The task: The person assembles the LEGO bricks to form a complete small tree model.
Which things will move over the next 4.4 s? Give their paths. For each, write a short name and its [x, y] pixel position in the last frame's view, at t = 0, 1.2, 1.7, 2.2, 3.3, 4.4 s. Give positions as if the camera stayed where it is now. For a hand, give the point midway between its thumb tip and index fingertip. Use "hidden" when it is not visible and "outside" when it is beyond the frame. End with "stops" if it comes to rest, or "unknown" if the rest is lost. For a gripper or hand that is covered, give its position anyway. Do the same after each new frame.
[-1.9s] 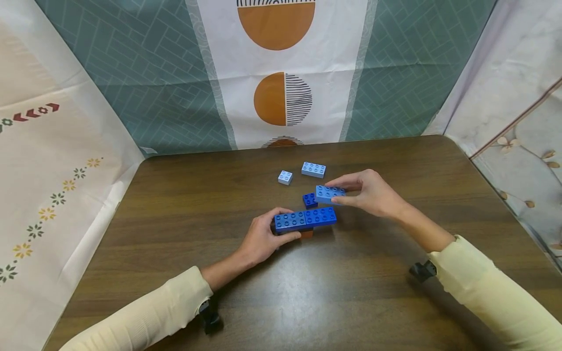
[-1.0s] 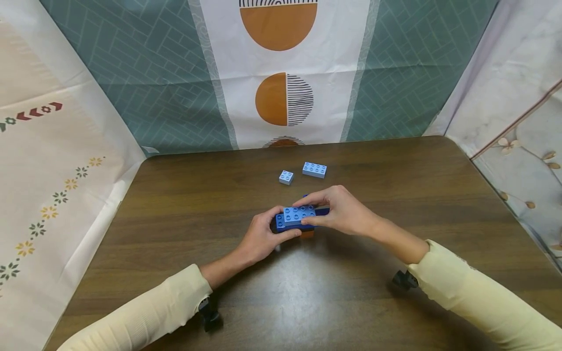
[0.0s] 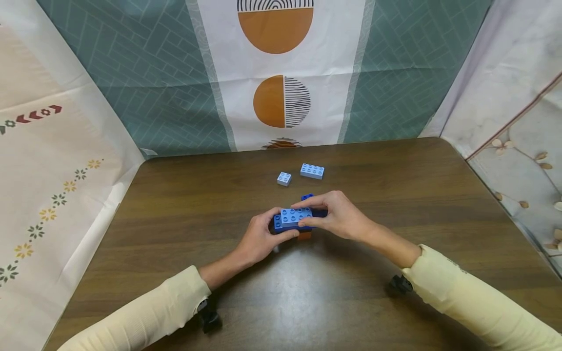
right hand: [293, 218] [301, 216] [302, 216] [301, 215] [309, 180] [306, 198]

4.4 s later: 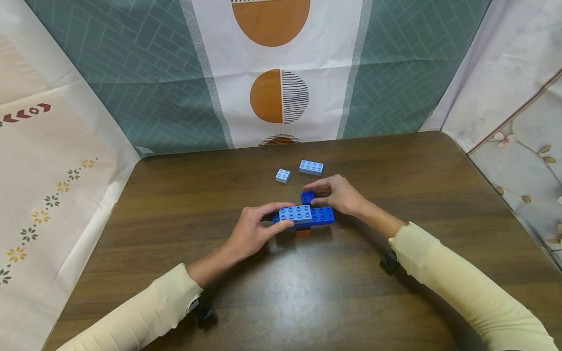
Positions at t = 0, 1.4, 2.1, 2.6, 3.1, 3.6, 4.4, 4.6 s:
dark blue 2x2 LEGO brick: [308, 198] [321, 206] [318, 211] stops
left hand: [290, 215] [290, 215] [290, 215] [290, 215] [291, 216] [291, 216] [284, 177] [287, 165]
right hand: [305, 196] [319, 205] [315, 210] [315, 212] [311, 212] [307, 214] stops

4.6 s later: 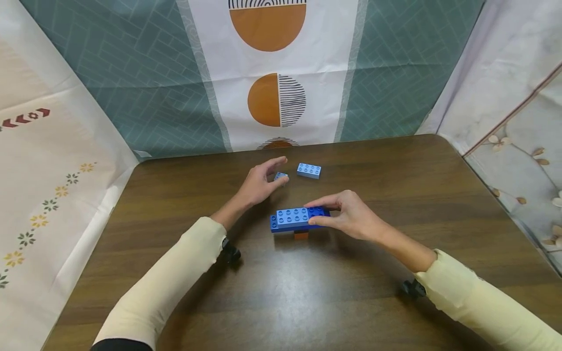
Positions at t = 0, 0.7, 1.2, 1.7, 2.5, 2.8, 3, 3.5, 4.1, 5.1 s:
pale blue 2x4 LEGO brick: [308, 171] [308, 171] [309, 171] [302, 172] [294, 199] [297, 211] [297, 213] stops
left hand: [285, 168] [300, 164] [301, 167] [293, 170] [282, 200] [286, 212] stops

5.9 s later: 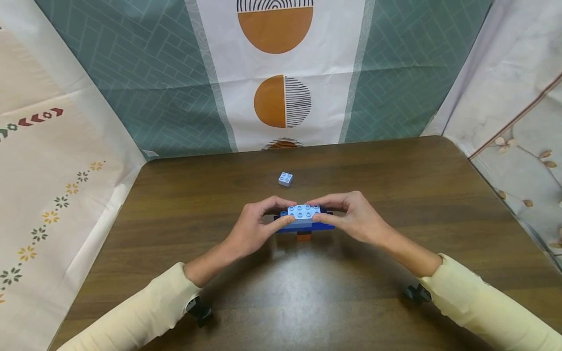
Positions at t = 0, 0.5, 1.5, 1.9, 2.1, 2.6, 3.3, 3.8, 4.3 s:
pale blue 2x2 LEGO brick: [285, 179] [285, 179] [285, 179] [285, 179] [285, 179] [286, 179] [286, 182] [293, 186] [300, 203]
left hand: [293, 214] [294, 213] [276, 185] [271, 169] [276, 170] [283, 174] [282, 178] [288, 185] [295, 202]

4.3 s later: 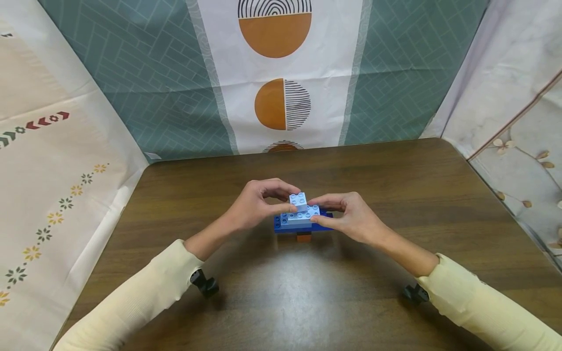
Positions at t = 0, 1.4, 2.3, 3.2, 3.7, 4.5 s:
LEGO tree base with blue bricks and orange trunk: [304, 230] [304, 230] [304, 230] [304, 228] [304, 227] [302, 208]
medium blue 2x4 LEGO brick: [295, 223] [295, 223] [295, 223] [295, 223] [296, 221] [294, 198]
dark blue 2x2 LEGO brick: [323, 214] [323, 214] [323, 214] [321, 219] [321, 217] [313, 196]
pale blue 2x4 LEGO brick: [303, 214] [303, 217] [303, 218] [303, 217] [304, 213] [299, 190]
pale blue 2x2 LEGO brick: [299, 201] [303, 208] [303, 209] [303, 208] [304, 203] [298, 182]
left hand: [295, 202] [301, 212] [298, 209] [275, 225] [274, 224] [275, 207]
right hand: [308, 213] [307, 208] [308, 210] [327, 222] [328, 220] [324, 203]

